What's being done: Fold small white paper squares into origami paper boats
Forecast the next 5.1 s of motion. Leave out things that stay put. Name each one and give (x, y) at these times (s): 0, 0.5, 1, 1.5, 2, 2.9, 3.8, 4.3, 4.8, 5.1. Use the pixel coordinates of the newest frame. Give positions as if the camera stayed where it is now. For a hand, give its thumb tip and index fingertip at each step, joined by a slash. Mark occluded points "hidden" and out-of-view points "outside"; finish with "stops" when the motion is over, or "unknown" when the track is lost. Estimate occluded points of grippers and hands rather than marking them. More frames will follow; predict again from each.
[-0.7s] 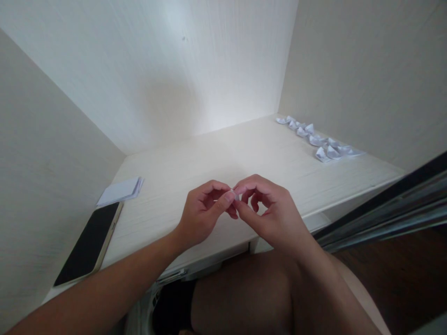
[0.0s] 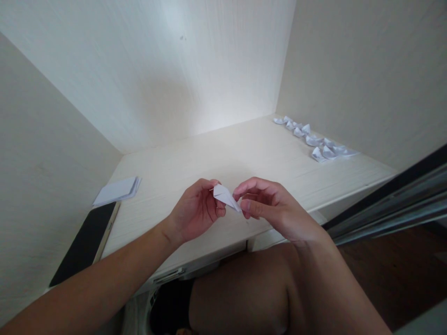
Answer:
small folded white paper: (226, 196) (226, 194) (228, 188) (226, 185) (225, 185) (226, 182) (231, 195) (230, 188) stops
left hand: (219, 182)/(219, 189) (218, 183)/(218, 188) (217, 182)/(223, 185) (216, 180)/(221, 181) (215, 180)/(220, 180) (214, 179)/(221, 180) (227, 192)/(229, 196) (229, 184)/(229, 187) (228, 184)/(220, 176) (229, 185)/(222, 180)
right hand: (237, 203)/(235, 197) (234, 206)/(234, 198) (242, 197)/(241, 200) (241, 193)/(239, 195) (240, 195)/(239, 194) (239, 188)/(239, 189) (242, 189)/(243, 184) (233, 180)/(242, 185) (231, 184)/(233, 184) (230, 184)/(232, 184)

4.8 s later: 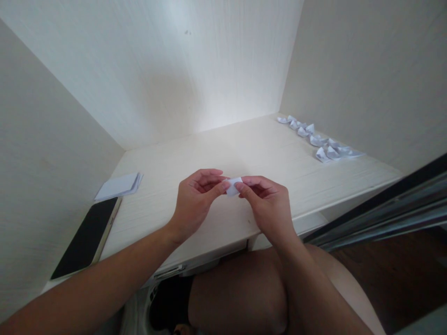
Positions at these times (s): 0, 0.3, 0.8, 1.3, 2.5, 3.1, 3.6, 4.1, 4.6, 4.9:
small folded white paper: (233, 186) (233, 186) (233, 186) (234, 190) (229, 195) (232, 189) (232, 193) (233, 192) (232, 190) (235, 186)
left hand: (231, 182)/(223, 174) (232, 183)/(225, 178) (231, 183)/(230, 178) (233, 185)/(232, 182) (230, 189)/(230, 181) (230, 185)/(230, 181) (229, 189)/(230, 182) (231, 191)/(230, 183) stops
right hand: (234, 182)/(236, 182) (233, 183)/(235, 183) (233, 182)/(235, 184) (232, 182)/(235, 185) (234, 187)/(237, 201) (231, 189)/(232, 200) (224, 190)/(231, 203) (224, 195)/(232, 201) (227, 192)/(240, 200) (229, 191)/(239, 198)

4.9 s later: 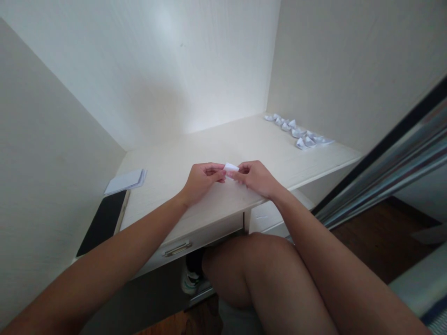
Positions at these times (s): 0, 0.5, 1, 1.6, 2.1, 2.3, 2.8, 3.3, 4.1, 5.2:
small folded white paper: (230, 169) (233, 170) (234, 172) (234, 172) (234, 185) stops
left hand: (230, 172)/(228, 168) (230, 173)/(228, 170) (232, 176)/(230, 168) (232, 175)/(232, 158) (233, 190)/(235, 187) (232, 189)/(234, 190) (228, 184)/(229, 195) (229, 183)/(231, 190) (227, 182)/(233, 179) (225, 181)/(233, 184)
right hand: (226, 173)/(234, 180) (226, 178)/(228, 185) (232, 167)/(236, 181) (234, 170)/(236, 168) (238, 184)/(234, 185) (234, 190)/(231, 188) (235, 191)/(233, 188) (237, 183)/(234, 187) (233, 180)/(236, 185) (238, 182)/(233, 182)

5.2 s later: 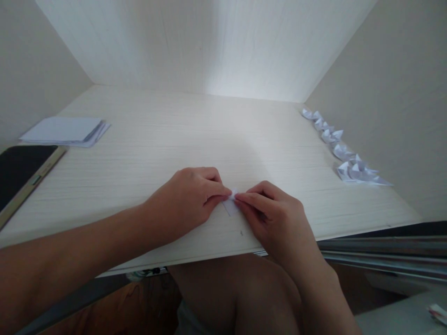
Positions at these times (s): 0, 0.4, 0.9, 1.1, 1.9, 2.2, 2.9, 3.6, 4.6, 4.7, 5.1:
small folded white paper: (231, 201) (232, 199) (232, 199) (231, 200) (229, 200) (229, 199) (232, 198) outside hidden hidden hidden
left hand: (222, 192)/(231, 200) (223, 193)/(226, 201) (224, 194)/(223, 199) (224, 193)/(221, 197) (219, 207)/(211, 211) (217, 207)/(209, 209) (228, 196)/(230, 183) outside unknown
right hand: (240, 200)/(233, 197) (239, 198)/(233, 196) (241, 204)/(233, 196) (240, 211)/(230, 195) (240, 213)/(230, 194) (242, 212)/(236, 195) (248, 212)/(235, 200) (331, 328)/(300, 289) unknown

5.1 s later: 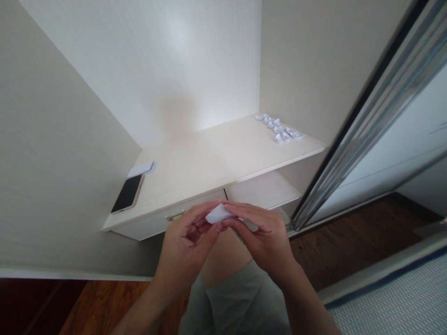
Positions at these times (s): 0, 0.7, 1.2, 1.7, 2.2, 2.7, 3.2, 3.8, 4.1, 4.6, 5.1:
small folded white paper: (219, 214) (219, 221) (222, 222) (221, 220) (224, 219) (224, 225) (228, 222) (227, 215) (226, 215) (228, 228) (221, 219)
left hand: (224, 222)/(224, 204) (223, 225)/(226, 214) (228, 226)/(229, 217) (225, 221)/(228, 216) (223, 214)/(228, 216) (226, 218)/(229, 227) (230, 215)/(231, 223) (229, 218)/(236, 213) (229, 225)/(232, 212) (230, 237)/(236, 222) (223, 221)/(218, 212)
right hand: (226, 221)/(218, 208) (226, 224)/(217, 220) (231, 221)/(225, 223) (231, 221)/(228, 225) (227, 220)/(223, 224) (227, 225)/(226, 237) (231, 224)/(231, 238) (232, 213)/(233, 231) (227, 215)/(227, 228) (230, 221)/(227, 217) (230, 215)/(228, 214)

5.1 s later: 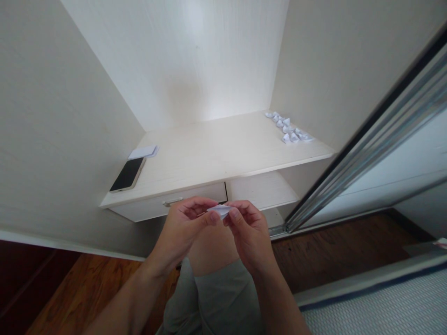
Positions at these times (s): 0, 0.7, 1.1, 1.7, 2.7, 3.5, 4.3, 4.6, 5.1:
small folded white paper: (221, 210) (221, 206) (220, 207) (219, 210) (213, 218) (211, 223) (210, 219) (211, 220) (213, 221)
left hand: (222, 213)/(218, 204) (217, 204)/(216, 199) (217, 204)/(214, 198) (215, 208)/(214, 200) (209, 219)/(211, 209) (207, 222)/(214, 207) (206, 218)/(207, 209) (207, 219)/(208, 212) (214, 220)/(213, 212)
right hand: (230, 207)/(228, 207) (229, 205)/(230, 209) (230, 206)/(229, 210) (229, 210)/(228, 209) (218, 218)/(220, 213) (216, 221)/(215, 214) (216, 217)/(217, 215) (215, 218)/(217, 215) (214, 221)/(219, 216)

